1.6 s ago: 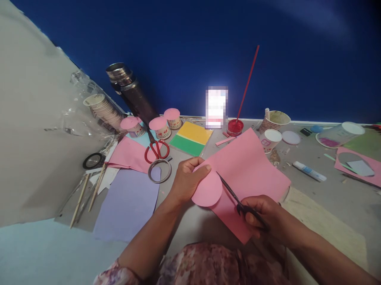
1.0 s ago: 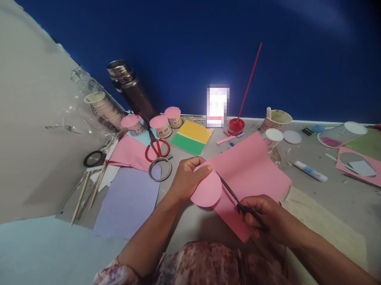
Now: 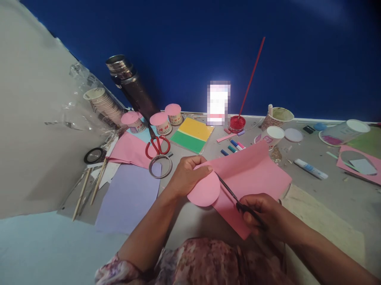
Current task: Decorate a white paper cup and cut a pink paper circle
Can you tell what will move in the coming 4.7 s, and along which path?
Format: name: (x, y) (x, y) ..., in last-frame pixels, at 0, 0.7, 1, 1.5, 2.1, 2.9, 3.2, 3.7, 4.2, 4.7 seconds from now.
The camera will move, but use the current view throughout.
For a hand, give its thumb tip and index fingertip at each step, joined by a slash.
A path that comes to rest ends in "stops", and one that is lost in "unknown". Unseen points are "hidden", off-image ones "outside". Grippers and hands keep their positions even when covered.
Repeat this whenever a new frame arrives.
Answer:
pink paper circle: (204, 187) (205, 184) (207, 181) (206, 183) (204, 186) (203, 190) (203, 192) (201, 196) (201, 198) (201, 200)
left hand: (214, 168)/(205, 174) (212, 167)/(203, 174) (214, 167)/(204, 173) (214, 170)/(204, 178) (213, 173)/(200, 181) (212, 179)/(201, 184) (211, 181)/(201, 185) (211, 183)/(200, 189) (212, 187)/(200, 190) (213, 191)/(201, 193)
right hand: (241, 220)/(250, 224) (238, 214)/(249, 221) (238, 209)/(247, 218) (237, 212)/(249, 220) (237, 219)/(250, 223) (237, 220)/(250, 224) (237, 221)/(251, 225) (240, 225)/(251, 227) (237, 227)/(252, 227) (239, 228)/(250, 228)

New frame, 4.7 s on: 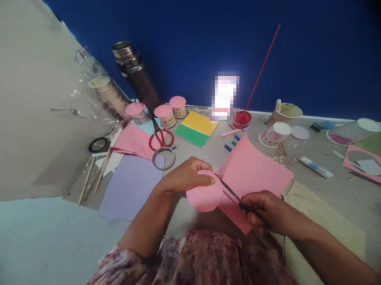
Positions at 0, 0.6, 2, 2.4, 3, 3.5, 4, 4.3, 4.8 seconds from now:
black-handled scissors: (240, 201) (240, 202) (239, 206) (240, 205) (243, 196) (242, 196) (242, 197) (242, 197) (248, 188)
pink paper circle: (204, 192) (204, 194) (203, 202) (204, 200) (209, 183) (208, 185) (208, 188) (208, 188) (211, 181)
left hand: (216, 183)/(204, 185) (215, 187)/(205, 188) (214, 196)/(211, 199) (215, 194)/(210, 196) (220, 176)/(213, 178) (218, 180)/(211, 183) (217, 183)/(215, 185) (217, 182)/(215, 186) (222, 173)/(216, 175)
right hand: (240, 220)/(251, 221) (240, 221)/(249, 223) (247, 225)/(249, 227) (245, 224)/(252, 226) (244, 215)/(252, 215) (240, 215)/(253, 215) (240, 212)/(253, 216) (240, 214)/(255, 216) (253, 201)/(252, 209)

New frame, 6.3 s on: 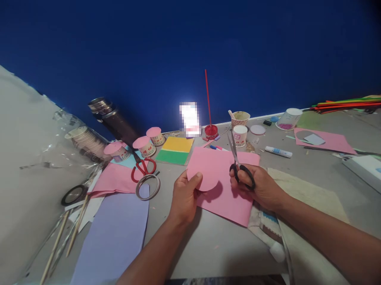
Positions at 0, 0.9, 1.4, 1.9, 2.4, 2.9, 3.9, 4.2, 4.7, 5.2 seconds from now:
black-handled scissors: (236, 163) (232, 171) (236, 170) (225, 185) (224, 186) (225, 189) (227, 180) (233, 168) (239, 168) (247, 159)
pink paper circle: (203, 172) (196, 168) (215, 182) (196, 181) (196, 180) (196, 181) (198, 180) (205, 182) (222, 200) (228, 178)
left hand: (207, 172)/(202, 170) (202, 170)/(197, 170) (219, 180)/(219, 175) (200, 175)/(197, 166) (199, 175)/(198, 168) (199, 175)/(198, 166) (201, 174)/(200, 167) (211, 176)/(209, 169) (226, 198)/(219, 184) (224, 189)/(220, 181)
right hand: (231, 170)/(231, 179) (224, 182)/(224, 184) (221, 188)/(228, 179) (226, 197)/(229, 204) (228, 200)/(231, 207) (223, 203)/(232, 207) (226, 189)/(232, 200) (227, 174)/(232, 187) (229, 196)/(228, 177) (232, 178)/(238, 166)

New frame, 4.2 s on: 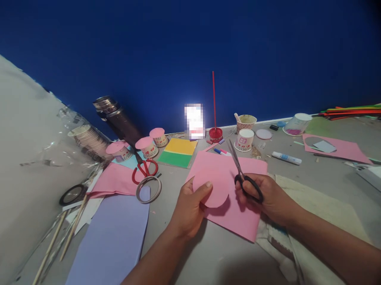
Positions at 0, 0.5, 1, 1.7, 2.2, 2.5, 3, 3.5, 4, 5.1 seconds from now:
black-handled scissors: (240, 173) (247, 174) (256, 164) (250, 171) (244, 179) (247, 178) (246, 177) (244, 178) (244, 177) (240, 180)
pink paper circle: (211, 187) (228, 207) (235, 184) (236, 199) (226, 188) (226, 187) (228, 190) (229, 191) (229, 192) (228, 199)
left hand: (218, 182)/(215, 174) (233, 206)/(225, 190) (232, 197)/(226, 186) (225, 213)/(238, 198) (231, 195)/(229, 198) (226, 190)/(223, 195) (229, 189)/(221, 195) (230, 193)/(214, 189) (231, 195)/(216, 186) (235, 207)/(226, 189)
right hand: (235, 180)/(238, 193) (236, 203)/(235, 183) (240, 184)/(245, 172) (238, 192)/(241, 180) (231, 200)/(236, 183) (233, 197)/(238, 182) (233, 197)/(238, 184) (233, 199)/(239, 186) (232, 199)/(237, 186) (231, 205)/(236, 190)

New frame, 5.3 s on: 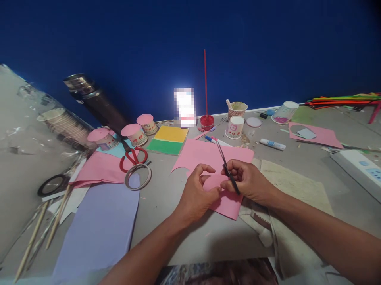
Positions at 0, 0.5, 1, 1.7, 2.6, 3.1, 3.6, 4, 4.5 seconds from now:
black-handled scissors: (227, 166) (225, 170) (223, 171) (224, 167) (231, 170) (243, 156) (225, 180) (223, 186) (223, 186)
pink paper circle: (215, 184) (216, 185) (217, 183) (218, 183) (213, 177) (206, 171) (183, 157) (187, 161) (192, 166)
left hand: (222, 191)/(213, 174) (216, 196)/(212, 175) (218, 191)/(212, 172) (220, 191)/(212, 172) (218, 171)/(215, 173) (208, 174)/(204, 178) (183, 161)/(179, 166) (186, 165)/(181, 167) (190, 168)/(186, 170)
right hand: (218, 189)/(224, 177) (218, 193)/(227, 180) (216, 193)/(221, 177) (223, 193)/(223, 176) (235, 181)/(229, 172) (229, 170)/(233, 160) (222, 195)/(231, 195) (223, 203)/(236, 199) (219, 204)/(235, 200)

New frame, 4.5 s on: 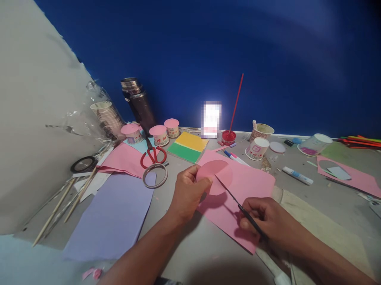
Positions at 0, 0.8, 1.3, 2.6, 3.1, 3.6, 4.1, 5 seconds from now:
black-handled scissors: (240, 207) (241, 208) (241, 208) (242, 208) (241, 206) (240, 205) (255, 206) (271, 166)
pink paper circle: (214, 177) (214, 177) (213, 177) (215, 182) (216, 184) (215, 185) (232, 199) (228, 192)
left hand: (213, 180)/(208, 181) (215, 180)/(208, 181) (217, 177)/(211, 181) (215, 180)/(211, 179) (215, 183)/(213, 183) (214, 184)/(213, 185) (236, 196)/(234, 193) (235, 189)/(231, 187)
right hand: (234, 225)/(252, 226) (233, 224)/(252, 228) (233, 226)/(254, 226) (234, 225)/(253, 225) (238, 218)/(253, 223) (240, 217)/(253, 221) (242, 210)/(248, 215) (269, 170)/(269, 169)

